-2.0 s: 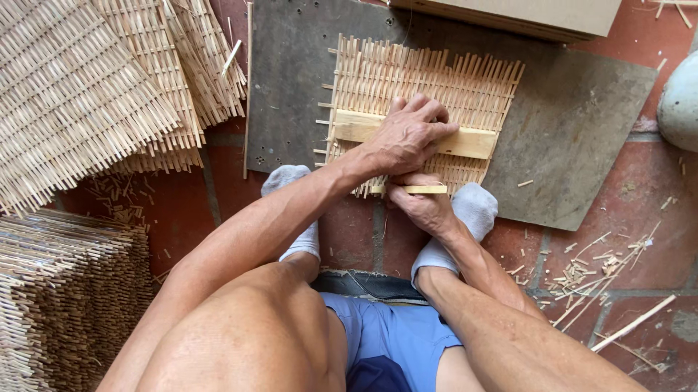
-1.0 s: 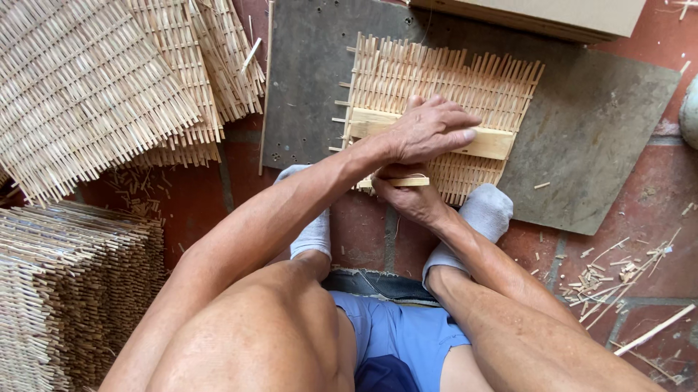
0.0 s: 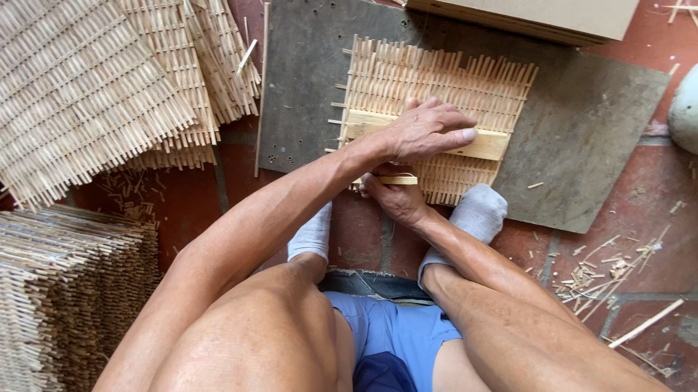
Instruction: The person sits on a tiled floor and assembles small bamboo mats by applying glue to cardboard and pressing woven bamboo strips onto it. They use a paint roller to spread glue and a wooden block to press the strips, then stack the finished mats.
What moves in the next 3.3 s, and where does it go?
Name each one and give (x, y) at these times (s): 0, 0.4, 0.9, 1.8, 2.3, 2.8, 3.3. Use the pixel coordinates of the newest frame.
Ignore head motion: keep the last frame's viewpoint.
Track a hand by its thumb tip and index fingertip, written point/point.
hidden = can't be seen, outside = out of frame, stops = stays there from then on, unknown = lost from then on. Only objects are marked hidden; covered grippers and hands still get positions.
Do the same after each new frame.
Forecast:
long wooden block: (426, 135) (424, 137) (422, 138) (420, 137) (416, 139) (417, 139) (273, 132)
small knife with bamboo handle: (390, 180) (470, 191) (438, 191) (471, 190) (517, 212) (520, 205) (533, 277)
left hand: (471, 137)/(471, 122) (463, 135)/(467, 126) (453, 144)/(467, 128) (443, 149)/(464, 134) (438, 165)/(465, 135) (443, 158)/(465, 136) (301, 123)/(296, 95)
right hand: (363, 176)/(361, 178) (434, 184)/(430, 187) (417, 187)/(411, 188) (448, 182)/(443, 185) (484, 202)/(480, 206) (497, 196)/(492, 205) (516, 274)/(525, 287)

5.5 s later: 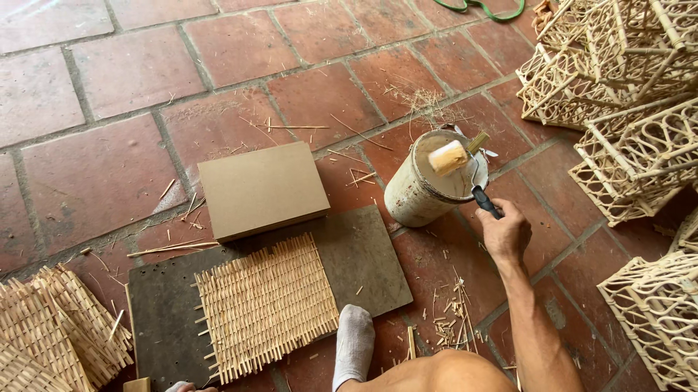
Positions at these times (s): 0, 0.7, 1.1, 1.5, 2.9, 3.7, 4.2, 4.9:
paint roller with black handle: (467, 174) (467, 185) (466, 181) (471, 188) (282, 169) (293, 187) stops
left hand: (216, 385)/(207, 384) (226, 378)/(215, 381) (226, 379)/(217, 383) (227, 382)/(217, 385) (231, 323)/(221, 321) (231, 242)/(219, 246) (241, 256)/(226, 264) (339, 225)/(342, 221)
right hand: (480, 211)/(492, 202) (489, 215)/(487, 212) (482, 213)/(493, 201) (496, 217)/(487, 215) (313, 175)/(307, 161) (337, 212)/(323, 178) (330, 164)/(329, 151) (314, 147)/(308, 148)

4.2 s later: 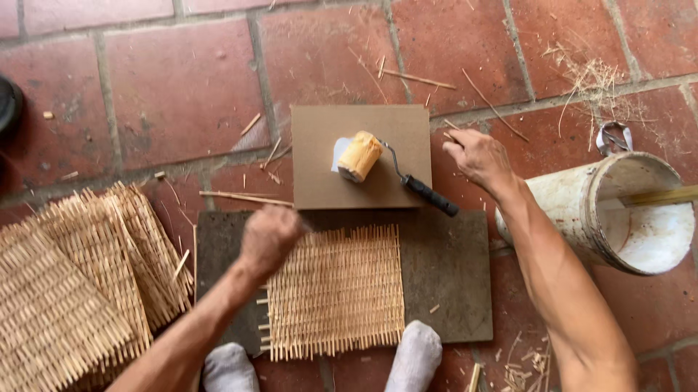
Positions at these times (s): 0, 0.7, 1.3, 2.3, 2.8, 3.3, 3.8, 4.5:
paint roller with black handle: (393, 171) (393, 171) (392, 161) (426, 145) (446, 166) (410, 145) (411, 156) (432, 157)
left hand: (309, 231)/(292, 234) (429, 228)/(430, 218) (340, 262)/(338, 266) (292, 367)/(285, 362) (295, 366)/(288, 360) (256, 263)/(243, 242) (303, 216)/(285, 214) (309, 216)/(302, 203)
right hand: (443, 148)/(446, 129) (427, 118)/(417, 115) (426, 209)/(440, 184) (471, 174)/(475, 165) (460, 198)/(469, 197) (445, 173)/(453, 162) (424, 216)/(432, 195) (466, 179)/(465, 164)

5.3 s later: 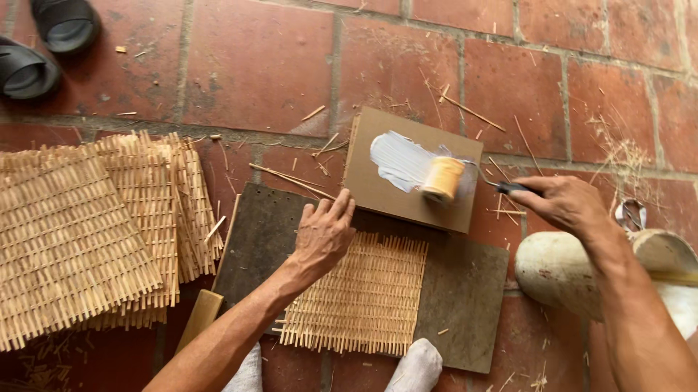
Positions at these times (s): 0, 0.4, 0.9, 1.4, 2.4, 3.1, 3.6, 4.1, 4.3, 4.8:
paint roller with black handle: (474, 181) (473, 182) (439, 198) (413, 152) (457, 215) (476, 205) (476, 229) (467, 250) (460, 290) (466, 152)
left hand: (347, 228)/(347, 197) (343, 233)/(347, 202) (331, 227)/(345, 202) (335, 225)/(348, 200) (338, 230)/(348, 200) (332, 231)/(343, 202) (328, 230)/(340, 204) (334, 234)/(341, 203) stops
right hand: (511, 194)/(514, 183) (508, 192)/(510, 181) (460, 231)/(464, 226) (416, 188)/(412, 200) (456, 249)/(452, 242) (480, 231)/(474, 230) (476, 254)/(470, 253) (466, 284)/(461, 274) (463, 327)/(460, 312) (460, 183)/(454, 191)

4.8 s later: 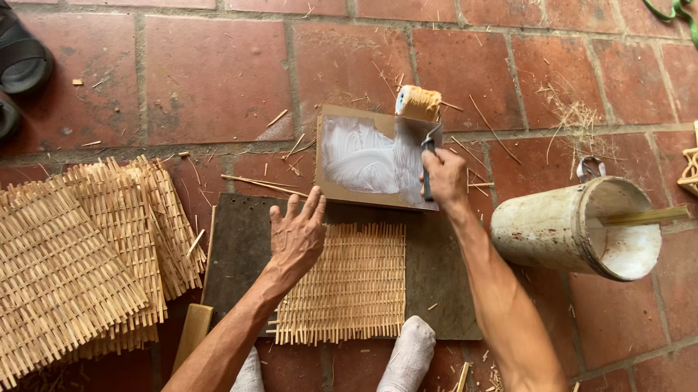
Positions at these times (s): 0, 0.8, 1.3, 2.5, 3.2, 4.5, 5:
paint roller with black handle: (425, 130) (390, 121) (390, 224) (352, 92) (351, 173) (438, 162) (381, 131)
left hand: (316, 225)/(319, 196) (319, 222)/(321, 193) (314, 218)/(320, 190) (286, 315)/(283, 315) (285, 321)/(280, 319) (283, 329)/(279, 324) (284, 331)/(279, 326)
right hand: (425, 159)/(420, 168) (389, 147)/(388, 159) (390, 259)/(388, 249) (356, 120)/(359, 124) (388, 174)/(392, 164) (468, 165)/(473, 158) (412, 132)/(417, 129)

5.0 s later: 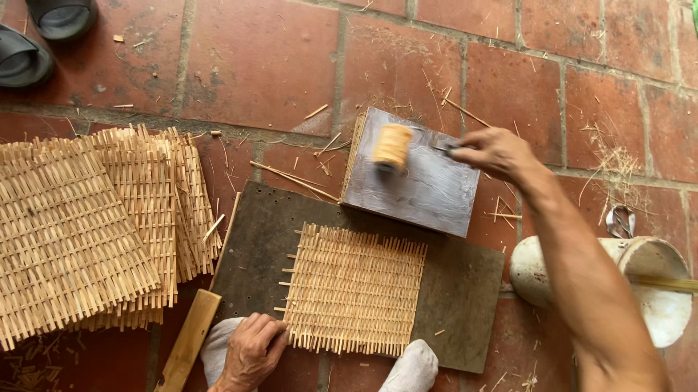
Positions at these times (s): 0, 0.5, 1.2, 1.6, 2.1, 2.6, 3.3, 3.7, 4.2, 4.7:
paint roller with black handle: (420, 147) (530, 170) (443, 125) (522, 170) (406, 133) (489, 188) (528, 211) (395, 188) (524, 241) (668, 345)
right hand: (453, 156)/(457, 152) (561, 171)/(571, 173) (479, 126)/(485, 132) (557, 176)/(563, 180) (442, 138)/(446, 142) (523, 191)/(524, 190) (560, 215)/(577, 218) (431, 192)/(436, 190) (556, 250)/(570, 248) (631, 379)/(627, 369)

